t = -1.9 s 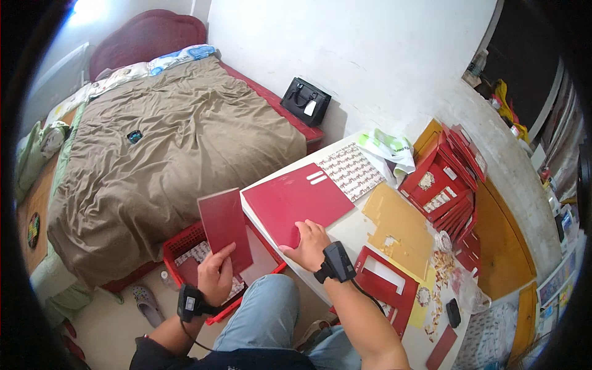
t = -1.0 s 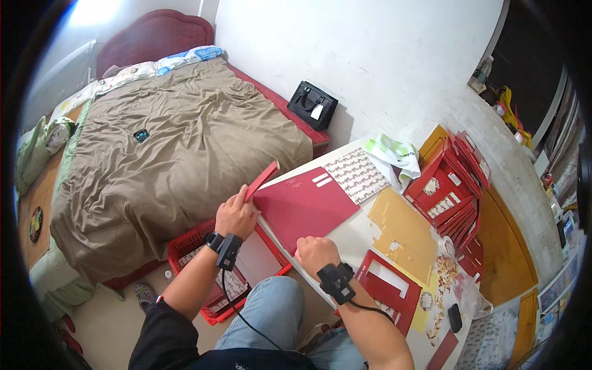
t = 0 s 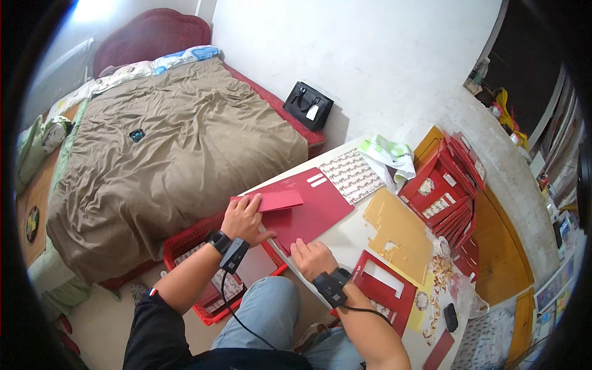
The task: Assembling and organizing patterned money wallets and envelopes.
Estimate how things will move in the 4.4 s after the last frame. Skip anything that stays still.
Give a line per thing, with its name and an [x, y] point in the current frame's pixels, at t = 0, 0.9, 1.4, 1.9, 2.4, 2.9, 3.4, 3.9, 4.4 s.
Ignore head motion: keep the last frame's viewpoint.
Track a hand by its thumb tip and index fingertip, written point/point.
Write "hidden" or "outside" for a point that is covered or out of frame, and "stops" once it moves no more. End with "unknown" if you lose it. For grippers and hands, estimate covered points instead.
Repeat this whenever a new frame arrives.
folded red envelopes: [270, 201] [359, 259] [365, 291] [368, 294] [328, 274] [95, 230] [235, 222] [310, 292] [367, 334]
red card sheet with white label strips: [305, 211] [373, 294] [371, 320] [368, 325] [353, 276] [158, 164] [307, 252] [358, 348] outside
red card sheet with white label strips: hidden hidden hidden hidden [350, 319] [333, 213] [326, 221] [319, 229] [319, 229]
left hand: [273, 235]/[256, 214] [340, 310]/[343, 300] [354, 345]/[363, 318] [352, 351]/[360, 320] [315, 315]/[310, 318] [152, 248]/[155, 237] [255, 273]/[265, 276] [339, 331]/[343, 330] [326, 335]/[338, 342]
right hand: [299, 257]/[297, 246] [439, 270]/[432, 266] [390, 318]/[384, 311] [382, 317]/[375, 311] [368, 338]/[363, 325] [357, 243]/[348, 227] [354, 253]/[346, 237] [389, 346]/[387, 337] outside

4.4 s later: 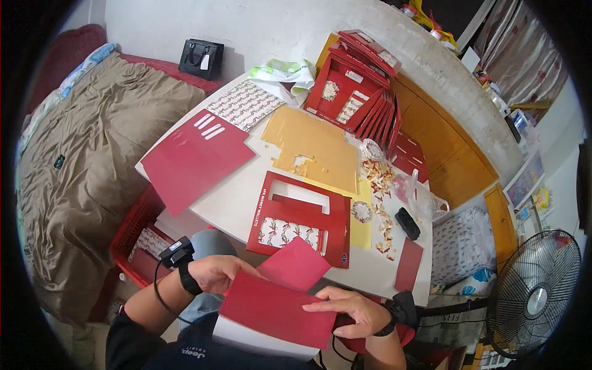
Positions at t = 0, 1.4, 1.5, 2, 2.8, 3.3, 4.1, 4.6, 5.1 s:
folded red envelopes: [294, 265] [260, 189] [256, 187] [248, 188] [252, 199] [267, 210] [258, 210] [245, 209] [275, 208]
red card sheet with white label strips: [275, 316] [276, 253] [272, 251] [278, 269] [315, 244] [272, 266] [270, 272] [268, 254] [273, 275]
left hand: [245, 277]/[267, 282] [252, 262]/[260, 254] [252, 260]/[259, 252] [233, 253]/[255, 246] [223, 276]/[247, 251] [245, 272]/[250, 251] [243, 278]/[250, 264] [271, 290]/[277, 259] [246, 250]/[266, 260]
right hand: [327, 324]/[310, 309] [341, 286]/[342, 256] [336, 286]/[341, 254] [309, 296]/[328, 270] [338, 279]/[348, 259] [326, 284]/[333, 264] [308, 285]/[324, 254] [271, 308]/[272, 274] [281, 293]/[299, 266]

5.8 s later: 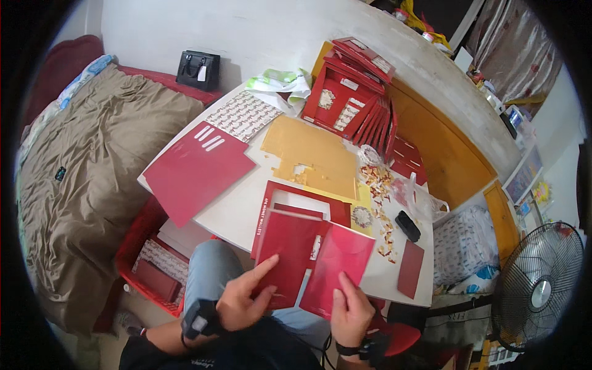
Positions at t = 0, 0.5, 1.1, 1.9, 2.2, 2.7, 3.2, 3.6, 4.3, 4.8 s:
folded red envelopes: [340, 266] [321, 268] [318, 269] [297, 276] [305, 279] [301, 250] [302, 246] [310, 269] [301, 277] [298, 274]
red card sheet with white label strips: [289, 259] [285, 268] [329, 291] [307, 281] [291, 299] [317, 258] [294, 245] [285, 272] stops
left hand: [275, 291]/[272, 254] [285, 312]/[269, 261] [285, 318]/[295, 277] [277, 231]/[295, 251] [284, 233]/[300, 251] [273, 236]/[297, 244] [309, 280]/[285, 229] [296, 302]/[293, 252] [299, 306]/[286, 258] [292, 300]/[277, 267]
right hand: [337, 291]/[341, 274] [305, 305]/[315, 283] [292, 304]/[298, 287] [287, 299]/[293, 284] [308, 281]/[311, 270] [296, 288]/[300, 288] [292, 294]/[297, 284] [309, 305]/[326, 276] [322, 315]/[327, 285] [391, 236]/[391, 235]

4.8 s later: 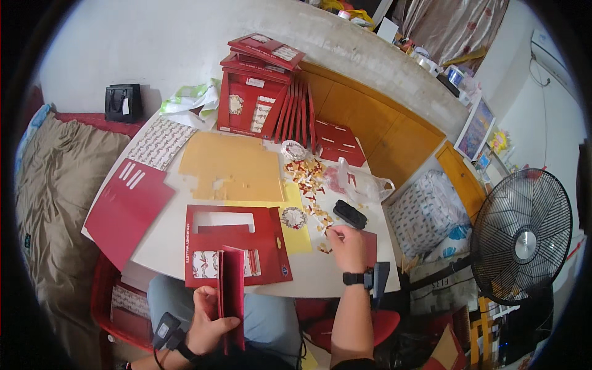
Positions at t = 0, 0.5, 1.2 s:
folded red envelopes: [236, 294] [209, 278] [218, 279]
red card sheet with white label strips: [223, 294] [197, 279] [206, 279]
left hand: [236, 321]/[215, 291] [213, 306]/[189, 278] [223, 314]/[202, 280]
right hand: [331, 231]/[333, 230] [291, 203]/[294, 203] [356, 271]/[382, 269]

